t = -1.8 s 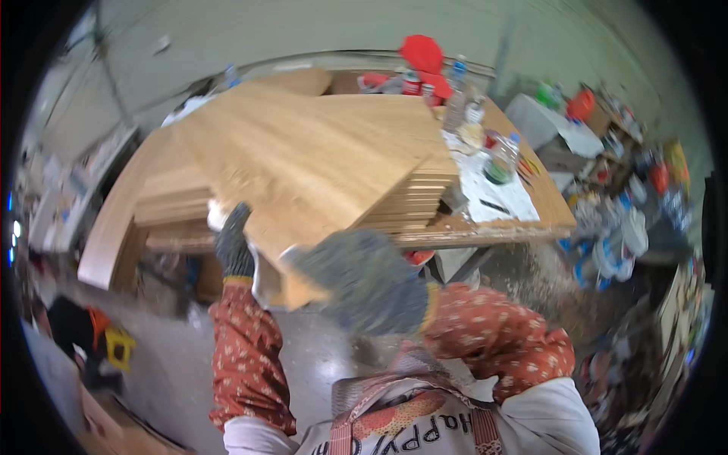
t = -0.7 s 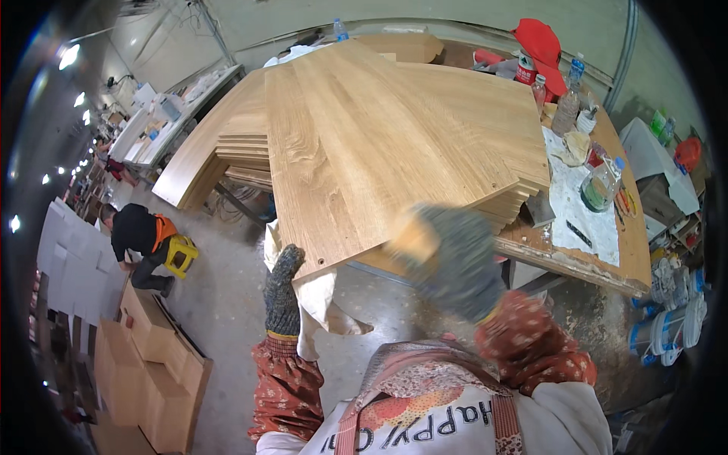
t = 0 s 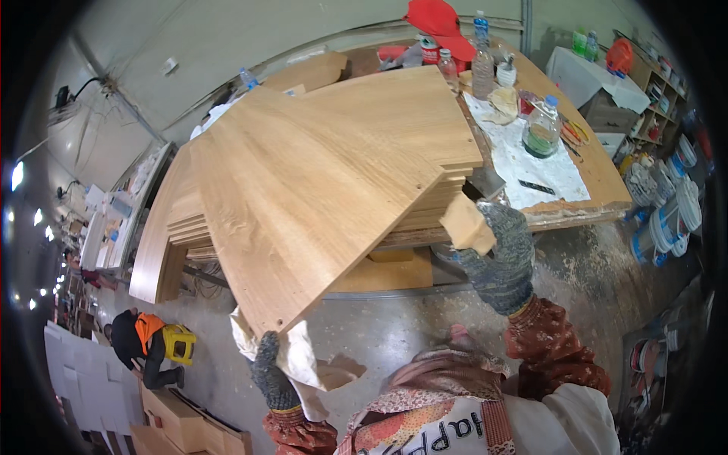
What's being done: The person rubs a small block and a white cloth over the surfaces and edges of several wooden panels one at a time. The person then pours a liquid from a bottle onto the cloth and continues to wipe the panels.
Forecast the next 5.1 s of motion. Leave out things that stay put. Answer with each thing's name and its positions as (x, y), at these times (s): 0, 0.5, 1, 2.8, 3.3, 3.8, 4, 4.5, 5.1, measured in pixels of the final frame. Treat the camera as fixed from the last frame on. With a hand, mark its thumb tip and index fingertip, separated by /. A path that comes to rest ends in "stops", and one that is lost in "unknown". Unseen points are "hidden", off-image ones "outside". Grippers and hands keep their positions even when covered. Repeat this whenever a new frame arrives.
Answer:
long wooden panel with groove and drilled holes: (284, 182) (259, 195) (255, 185) (239, 167) (277, 192) (282, 203) (279, 195) (275, 179) (284, 170)
small tan sanding block: (466, 224) (430, 221) (417, 222) (321, 242) (330, 157) (416, 61) (408, 61) (439, 62) (283, 183)
white wiping cloth: (287, 350) (275, 370) (298, 336) (110, 325) (168, 323) (158, 327) (156, 313) (155, 258) (174, 269)
left hand: (269, 337)/(266, 318) (234, 341)/(241, 327) (231, 321)/(227, 309) (128, 362)/(139, 333) (177, 339)/(173, 335) (164, 329)/(152, 325) (166, 315)/(150, 313) (165, 265)/(148, 259) (170, 269)/(170, 263)
right hand: (460, 244)/(482, 206) (427, 242)/(437, 201) (428, 239)/(424, 198) (321, 270)/(335, 214) (329, 175)/(352, 135) (409, 72)/(412, 55) (411, 60)/(419, 53) (443, 64)/(443, 56) (270, 191)/(296, 154)

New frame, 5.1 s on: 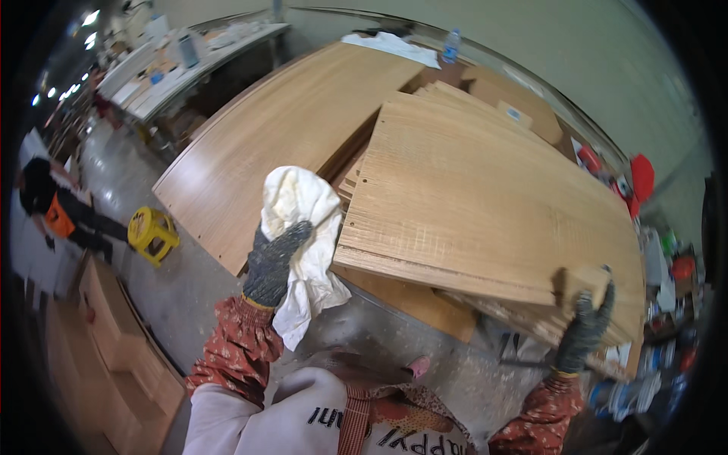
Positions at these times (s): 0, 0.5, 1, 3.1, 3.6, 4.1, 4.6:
long wooden panel with groove and drilled holes: (489, 199) (494, 212) (494, 212) (559, 229) (558, 232) (541, 217) (534, 214)
small tan sanding block: (585, 284) (581, 293) (576, 303) (628, 379) (620, 380) (592, 373) (593, 391)
white wiping cloth: (305, 233) (258, 233) (232, 215) (579, 303) (583, 312) (554, 282) (543, 289)
left hand: (303, 232)/(295, 214) (272, 250)/(269, 225) (235, 210)/(223, 188) (552, 312)/(592, 299) (563, 313)/(594, 314) (536, 284)/(563, 285) (526, 296)/(556, 287)
right hand: (586, 292)/(606, 272) (295, 263)/(296, 237) (558, 308)/(571, 295) (616, 376)/(627, 370) (612, 384)/(620, 377) (589, 375)/(601, 367) (586, 401)/(600, 387)

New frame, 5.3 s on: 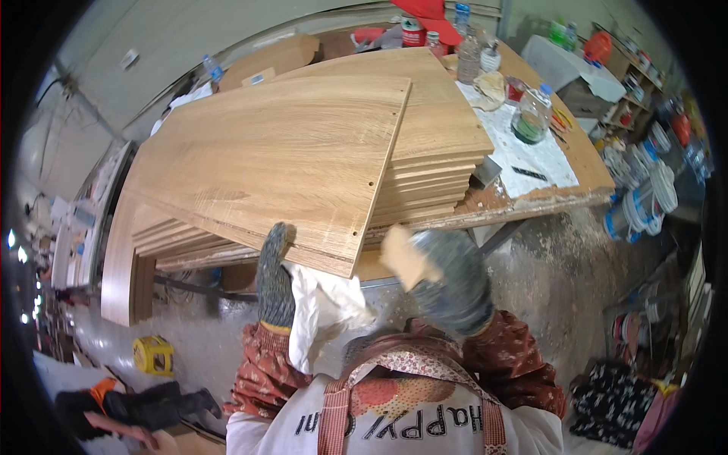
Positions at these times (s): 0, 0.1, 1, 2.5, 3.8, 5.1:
long wooden panel with groove and drilled holes: (262, 159) (255, 164) (236, 192) (228, 183) (244, 185) (246, 182)
small tan sanding block: (407, 256) (420, 248) (426, 162) (241, 306) (380, 205) (451, 179)
white wiping cloth: (324, 305) (323, 302) (235, 373) (247, 319) (223, 339) (224, 344)
left hand: (283, 253)/(276, 232) (272, 248)/(279, 234) (195, 310)/(203, 297) (224, 263)/(225, 254) (177, 282)/(189, 263) (199, 297)/(227, 273)
right hand: (408, 279)/(405, 254) (420, 256)/(412, 239) (438, 161)/(427, 132) (248, 311)/(233, 292) (363, 212)/(379, 185) (428, 187)/(457, 163)

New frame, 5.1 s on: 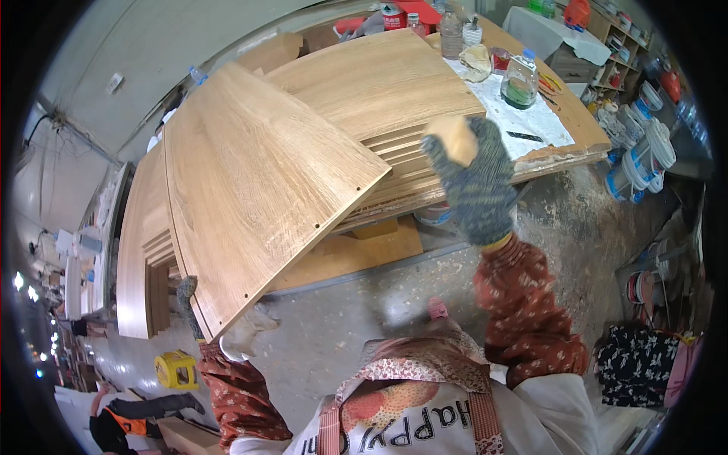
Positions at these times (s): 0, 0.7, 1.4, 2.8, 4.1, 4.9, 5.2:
long wooden panel with groove and drilled holes: (250, 171) (208, 163) (202, 182) (169, 213) (159, 198) (204, 167) (211, 170)
small tan sanding block: (453, 139) (287, 123) (256, 139) (271, 134) (286, 115) (393, 198) (417, 215)
white wiping cloth: (245, 336) (326, 230) (309, 241) (166, 359) (209, 314) (179, 331) (347, 178)
left hand: (214, 291)/(240, 264) (339, 246)/(335, 198) (349, 229)/(337, 194) (184, 362)/(168, 365) (210, 312)/(202, 295) (236, 332)/(203, 309) (352, 201)/(355, 153)
right hand: (432, 149)/(456, 122) (311, 128)/(288, 104) (273, 138)/(252, 124) (297, 136)/(270, 111) (285, 95)/(284, 97) (385, 212)/(411, 182) (413, 225)/(427, 199)

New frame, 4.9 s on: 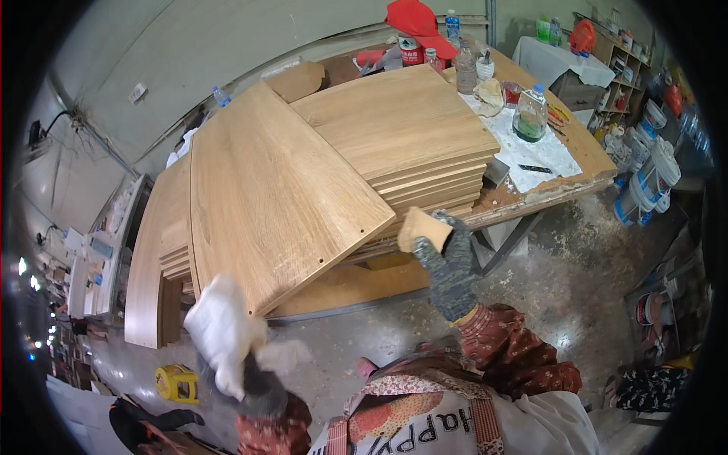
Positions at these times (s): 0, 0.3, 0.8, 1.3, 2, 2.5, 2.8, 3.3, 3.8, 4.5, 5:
long wooden panel with groove and drilled holes: (267, 188) (264, 191) (245, 203) (221, 223) (227, 217) (261, 207) (267, 193) (273, 204) (296, 189) (308, 170) (313, 160)
small tan sanding block: (423, 231) (443, 248) (464, 257) (343, 268) (336, 173) (334, 119) (376, 67) (403, 79) (468, 122) (462, 126) (465, 168)
white wiping cloth: (225, 328) (385, 211) (294, 317) (221, 395) (167, 342) (160, 362) (156, 373) (151, 336) (151, 262) (362, 206) (422, 256)
left hand: (280, 335)/(252, 310) (387, 231)/(393, 189) (327, 334)/(334, 321) (213, 395)/(200, 388) (182, 341)/(193, 329) (158, 338)/(157, 333) (159, 355)/(153, 355) (154, 333)/(147, 330) (155, 275)/(144, 257) (402, 224)/(398, 187) (422, 262)/(427, 250)
right hand: (415, 243)/(439, 218) (438, 256)/(452, 234) (463, 265)/(471, 246) (341, 284)/(347, 246) (188, 368)/(176, 356) (330, 136)/(334, 105) (369, 65)/(385, 57) (401, 88)/(409, 68) (461, 121)/(488, 112) (471, 152)/(479, 120) (460, 174)/(468, 148)

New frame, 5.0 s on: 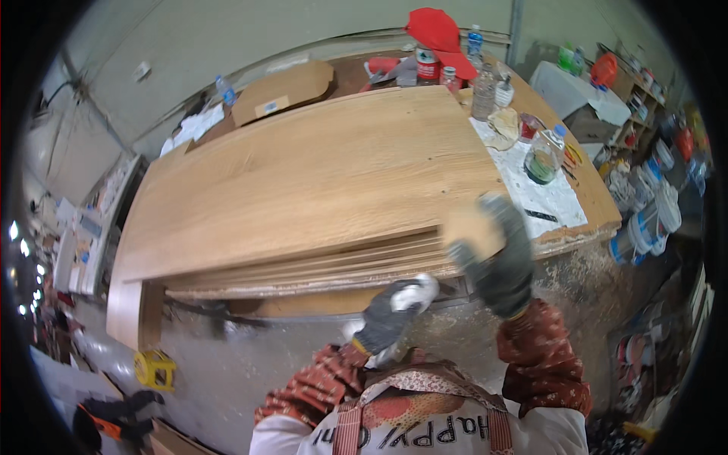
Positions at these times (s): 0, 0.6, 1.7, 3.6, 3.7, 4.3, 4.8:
small tan sanding block: (472, 230) (467, 241) (483, 247) (525, 112) (524, 110) (520, 113) (517, 116)
white wiping cloth: (407, 298) (289, 279) (355, 310) (353, 234) (350, 240) (389, 306) (322, 346)
left hand: (407, 305)/(413, 292) (278, 272)/(262, 251) (353, 299)/(344, 276) (435, 232)/(436, 205) (426, 232)/(427, 205) (345, 275)/(336, 255) (286, 300)/(288, 288)
right hand: (466, 236)/(480, 205) (448, 257)/(469, 225) (444, 271)/(470, 231) (486, 150)/(490, 116) (481, 145)/(484, 109) (366, 107)/(362, 90) (456, 135)/(445, 119)

